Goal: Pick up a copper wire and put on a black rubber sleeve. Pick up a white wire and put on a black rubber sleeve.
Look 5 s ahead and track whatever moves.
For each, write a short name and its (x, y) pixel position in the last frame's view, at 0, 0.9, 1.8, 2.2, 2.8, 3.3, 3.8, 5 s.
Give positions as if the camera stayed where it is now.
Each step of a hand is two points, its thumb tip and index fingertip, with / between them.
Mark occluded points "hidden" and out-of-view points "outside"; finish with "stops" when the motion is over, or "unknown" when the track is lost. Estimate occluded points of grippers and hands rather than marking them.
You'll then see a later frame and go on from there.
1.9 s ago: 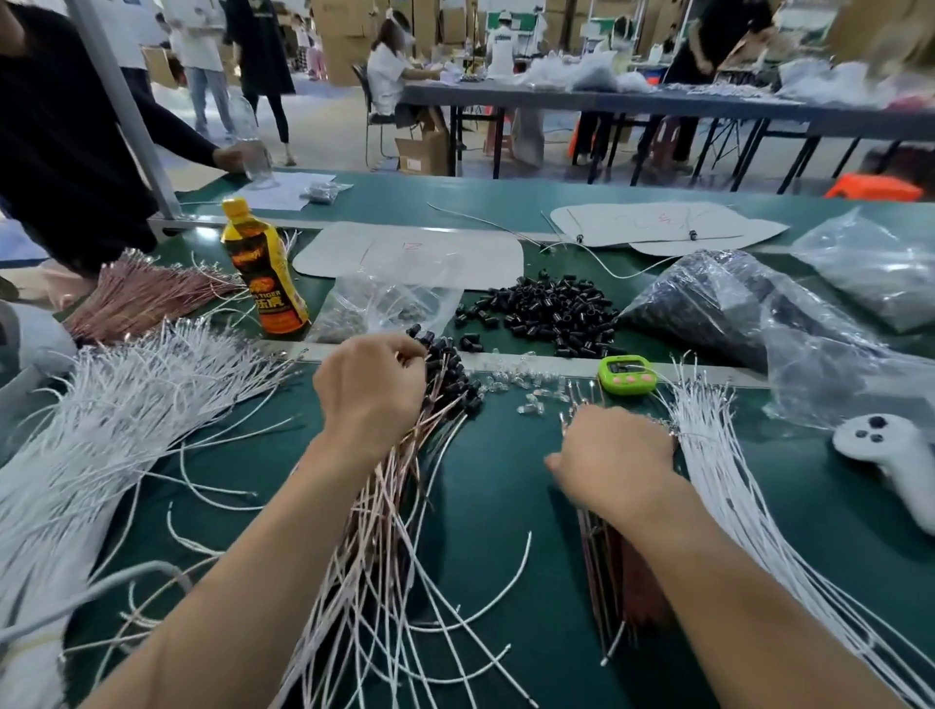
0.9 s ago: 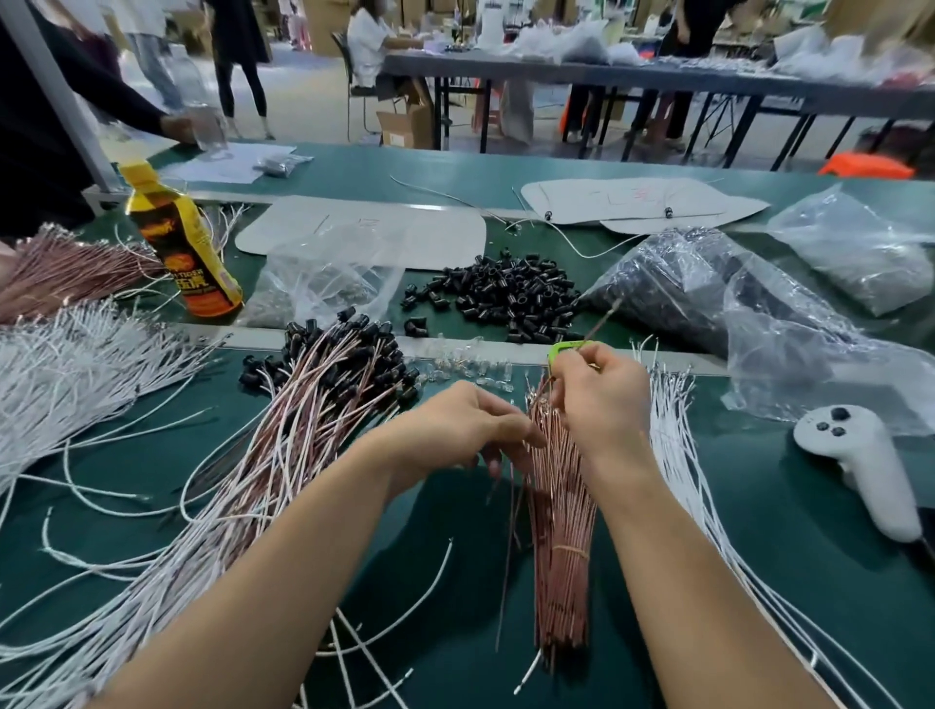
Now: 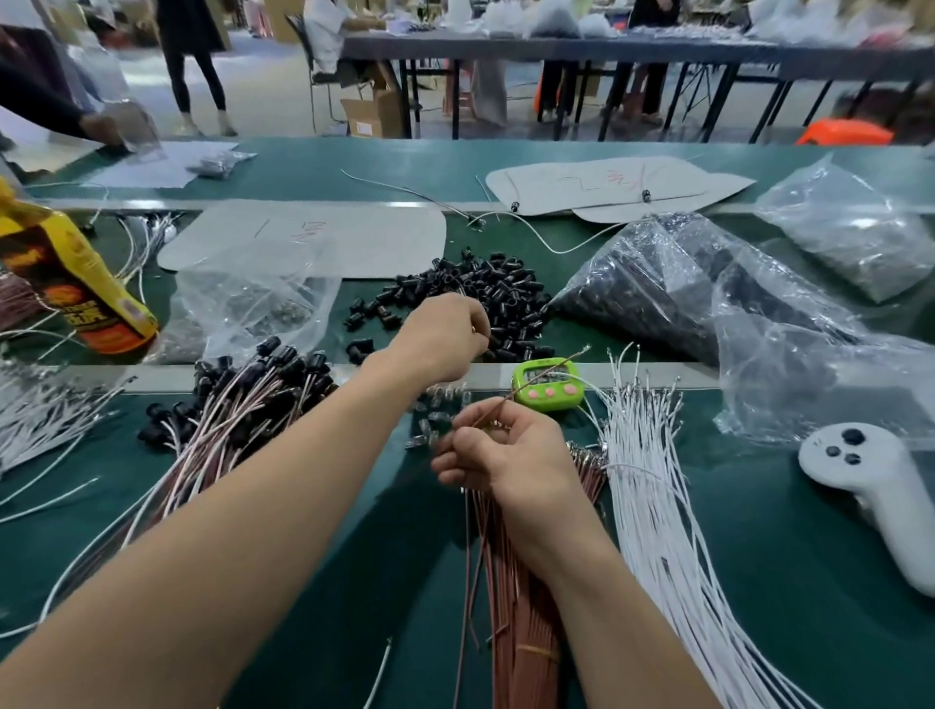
copper-brown wire: (507, 398) (514, 393) (521, 403) (503, 415) (508, 405) (458, 411) (418, 440) (346, 575)
black rubber sleeve: hidden (372, 478) (373, 477) (381, 470) (457, 424) (537, 394) (408, 463) (413, 464)
left hand: (481, 338)/(489, 339) (403, 493)/(402, 464) (411, 483)/(407, 458) (413, 484)/(406, 444) (388, 465)/(394, 428) (349, 441)/(354, 441) (403, 479)/(418, 472) (417, 497)/(408, 474)
right hand: (456, 438)/(456, 428) (474, 412)/(472, 411) (455, 421)/(457, 427) (417, 444)/(423, 452) (465, 419)/(461, 421) (542, 392)/(542, 385) (408, 458)/(405, 444) (660, 520)/(662, 534)

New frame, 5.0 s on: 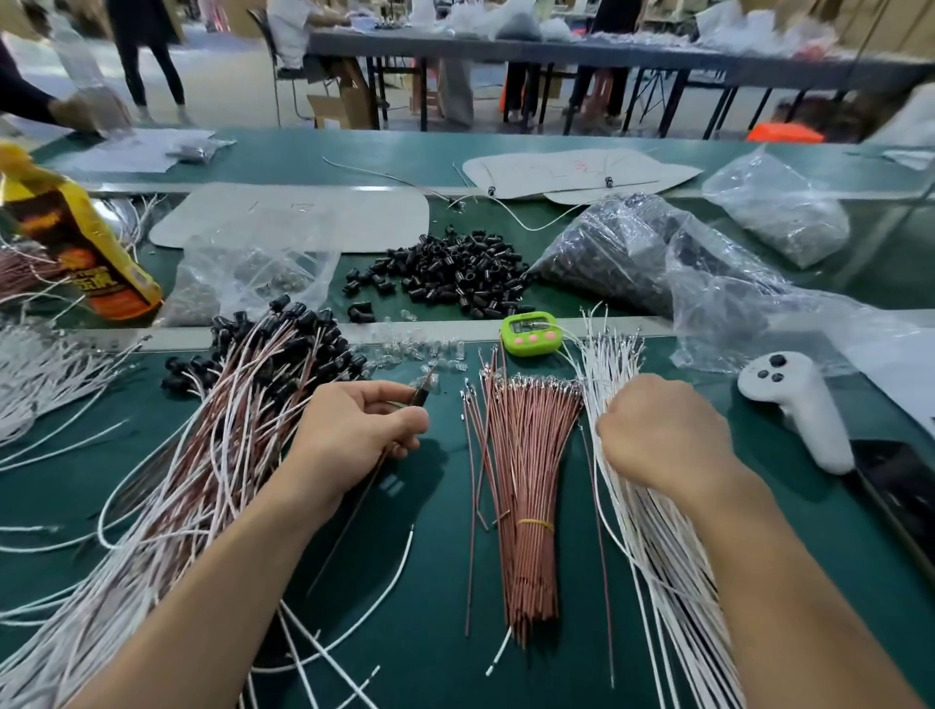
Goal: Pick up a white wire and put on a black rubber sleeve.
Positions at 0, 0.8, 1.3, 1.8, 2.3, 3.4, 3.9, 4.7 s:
copper-brown wire: (365, 490) (416, 367) (347, 500) (351, 488) (348, 483) (315, 529) (415, 369) (420, 370)
black rubber sleeve: (419, 396) (410, 382) (389, 368) (402, 382) (388, 377) (395, 388) (395, 382) (402, 386)
white wire: (602, 504) (515, 330) (466, 311) (506, 323) (516, 330) (533, 323) (536, 315) (534, 348)
left hand: (424, 423)/(415, 406) (414, 398)/(422, 390) (387, 375)/(393, 381) (404, 392)/(410, 389) (386, 382)/(403, 386) (402, 411)/(398, 390) (405, 398)/(400, 368) (409, 402)/(409, 373)
right hand: (627, 426)/(629, 437) (507, 245)/(498, 255) (483, 301)/(467, 302) (470, 342)/(466, 343) (489, 334)/(483, 336) (484, 333)/(475, 336) (457, 347)/(455, 350) (432, 373)/(433, 367)

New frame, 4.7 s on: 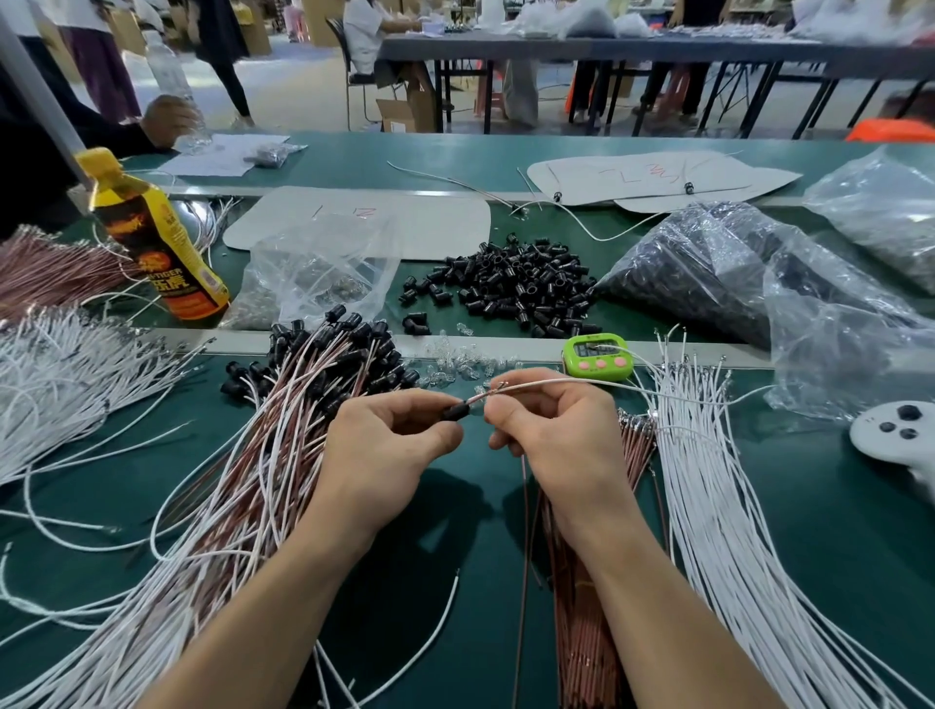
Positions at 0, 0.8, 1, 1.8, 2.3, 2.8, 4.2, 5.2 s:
copper-brown wire: (476, 396) (487, 400) (486, 393) (414, 504) (384, 452) (380, 441) (470, 504) (471, 516)
black rubber sleeve: (456, 412) (459, 415) (457, 408) (453, 386) (357, 343) (302, 334) (458, 408) (454, 426)
white wire: (606, 383) (606, 389) (605, 383) (521, 341) (420, 404) (467, 380) (560, 396) (562, 388)
left hand: (461, 429)/(464, 400) (466, 430)/(471, 404) (465, 422)/(465, 398) (447, 396)/(485, 396) (368, 357)/(385, 347) (321, 342)/(330, 330) (445, 390)/(437, 365) (442, 390)/(440, 367)
right hand: (489, 400)/(490, 396) (477, 412)/(475, 421) (509, 378)/(508, 393) (424, 424)/(422, 430) (496, 456)/(517, 466) (655, 412)/(660, 434) (453, 430)/(444, 442) (446, 450)/(446, 438)

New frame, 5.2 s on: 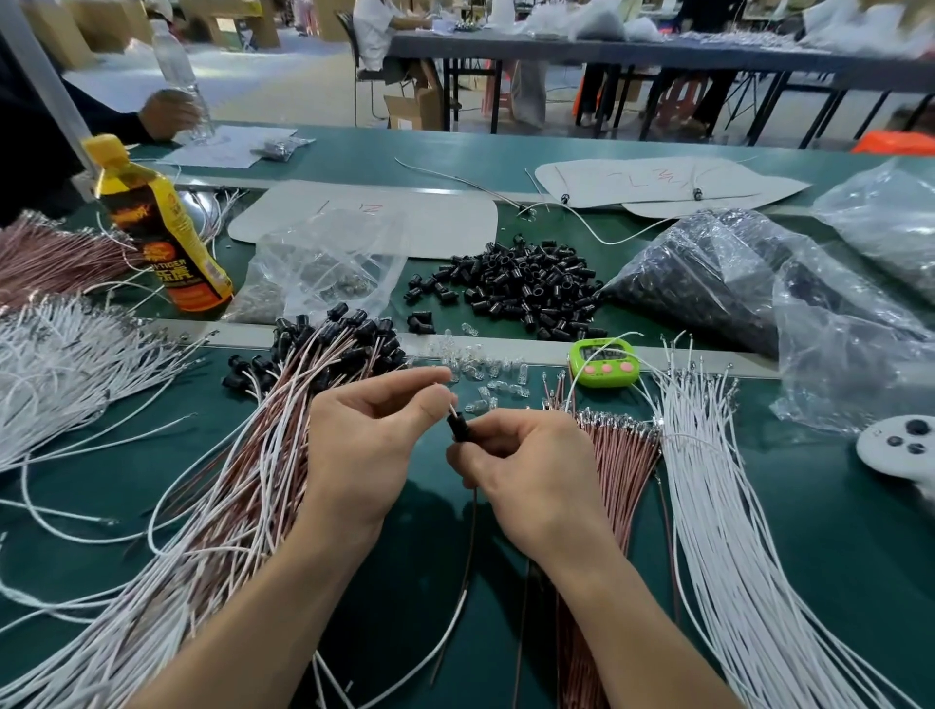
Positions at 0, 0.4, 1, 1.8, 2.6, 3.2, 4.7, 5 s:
copper-brown wire: (473, 519) (473, 523) (475, 523) (464, 522) (449, 529) (446, 536) (473, 545) (460, 545)
left hand: (448, 390)/(447, 367) (442, 392)/(451, 375) (450, 405)/(467, 392) (439, 388)/(453, 383) (448, 389)/(460, 381) (456, 404)/(459, 395) stops
right hand: (450, 450)/(450, 439) (453, 431)/(442, 439) (455, 439)/(440, 427) (463, 433)/(463, 438) (465, 434)/(460, 444) (466, 437)/(456, 448) (454, 435)/(438, 434) (452, 434)/(440, 434)

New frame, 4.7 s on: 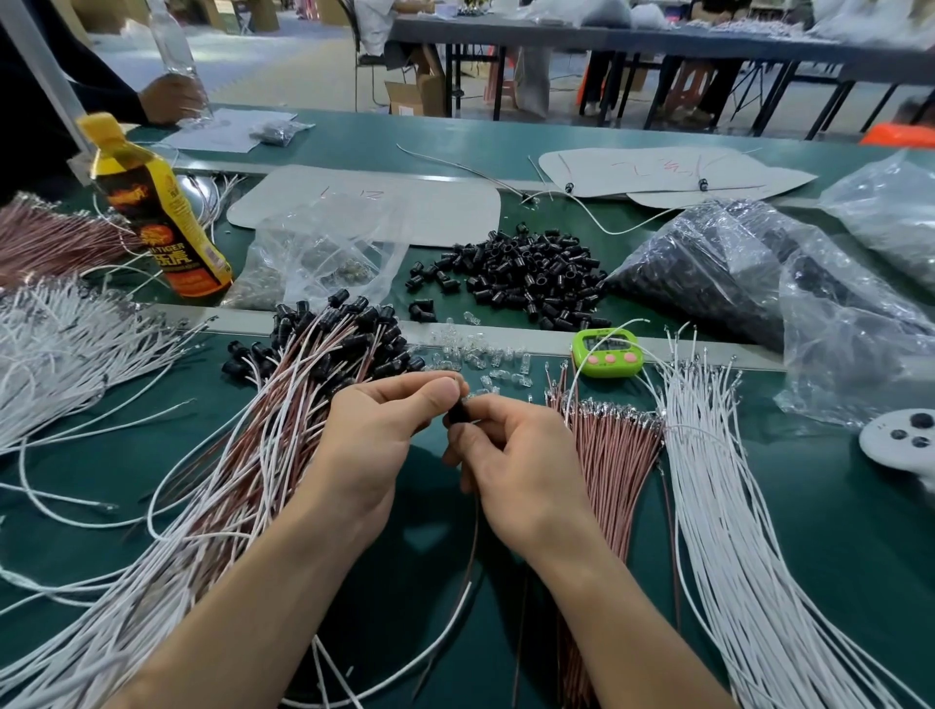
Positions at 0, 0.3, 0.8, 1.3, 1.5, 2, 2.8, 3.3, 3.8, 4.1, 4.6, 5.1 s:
copper-brown wire: (475, 534) (462, 533) (444, 537) (444, 545) (443, 555) (444, 547) (439, 549) (438, 544) (430, 533) (433, 535) stops
black rubber sleeve: (457, 414) (456, 413) (438, 418) (449, 431) (463, 445) (466, 450) (465, 449) (457, 424) (457, 422) (459, 420) stops
white wire: (571, 392) (570, 391) (534, 491) (538, 494) (548, 501) (550, 503) (552, 509) (535, 501) (571, 381) stops
small clear plastic piece: hidden hidden hidden (495, 379) (495, 389) (486, 406) (494, 406) hidden hidden hidden hidden hidden
left hand: (456, 389)/(462, 381) (458, 388)/(458, 382) (447, 386)/(449, 383) (466, 396)/(466, 394) (482, 415)/(484, 409) (484, 421)/(491, 418) (472, 419)/(485, 410) (453, 393)/(454, 370) (464, 394)/(472, 381) (466, 404)/(475, 396) (469, 401)/(473, 378) (463, 395)/(471, 385)
right hand: (456, 423)/(440, 422) (454, 422)/(442, 422) (503, 403)/(494, 394) (509, 362)/(494, 383) (515, 373)/(495, 384) (504, 392)/(487, 399) (511, 399)/(493, 405) (484, 416)/(486, 436) (456, 421)/(452, 443) (460, 427)/(456, 446) (465, 430)/(454, 442) (467, 428)/(461, 443)

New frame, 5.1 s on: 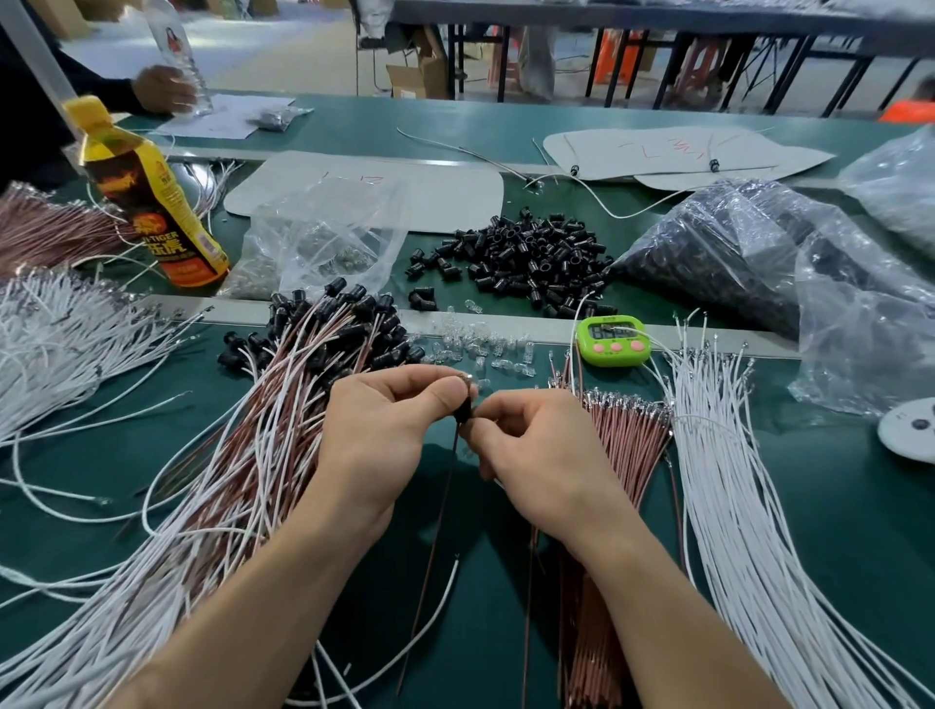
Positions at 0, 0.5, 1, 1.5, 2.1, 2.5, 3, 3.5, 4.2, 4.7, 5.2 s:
copper-brown wire: (435, 537) (437, 546) (430, 556) (425, 564) (432, 569) (437, 557) (432, 560) (428, 568) (431, 569) stops
black rubber sleeve: (463, 409) (479, 438) (477, 448) (475, 453) (484, 456) (482, 457) (479, 459) (480, 465) (481, 466) (482, 459) (485, 466)
white wire: (573, 373) (561, 505) (559, 510) (555, 513) (565, 515) (566, 513) (564, 514) (564, 525) (567, 527) stops
small clear plastic piece: hidden (500, 403) (496, 409) (496, 414) (505, 422) stops
left hand: (462, 386)/(470, 376) (486, 406)/(495, 400) (491, 414)/(500, 416) (496, 420)/(514, 388) (498, 418)/(516, 410) (490, 421)/(515, 417) (492, 421)/(517, 416) (501, 433)/(525, 416) (505, 429)/(521, 411) (497, 426)/(504, 430) (507, 434)/(522, 411)
right hand: (467, 420)/(461, 436) (504, 379)/(507, 396) (499, 393)/(505, 413) (497, 396)/(501, 417) (502, 392)/(506, 407) (506, 390)/(510, 407) (505, 394)/(509, 413) (503, 404)/(512, 429) (500, 403)/(506, 426) (510, 393)/(517, 412) (502, 401)/(508, 423)

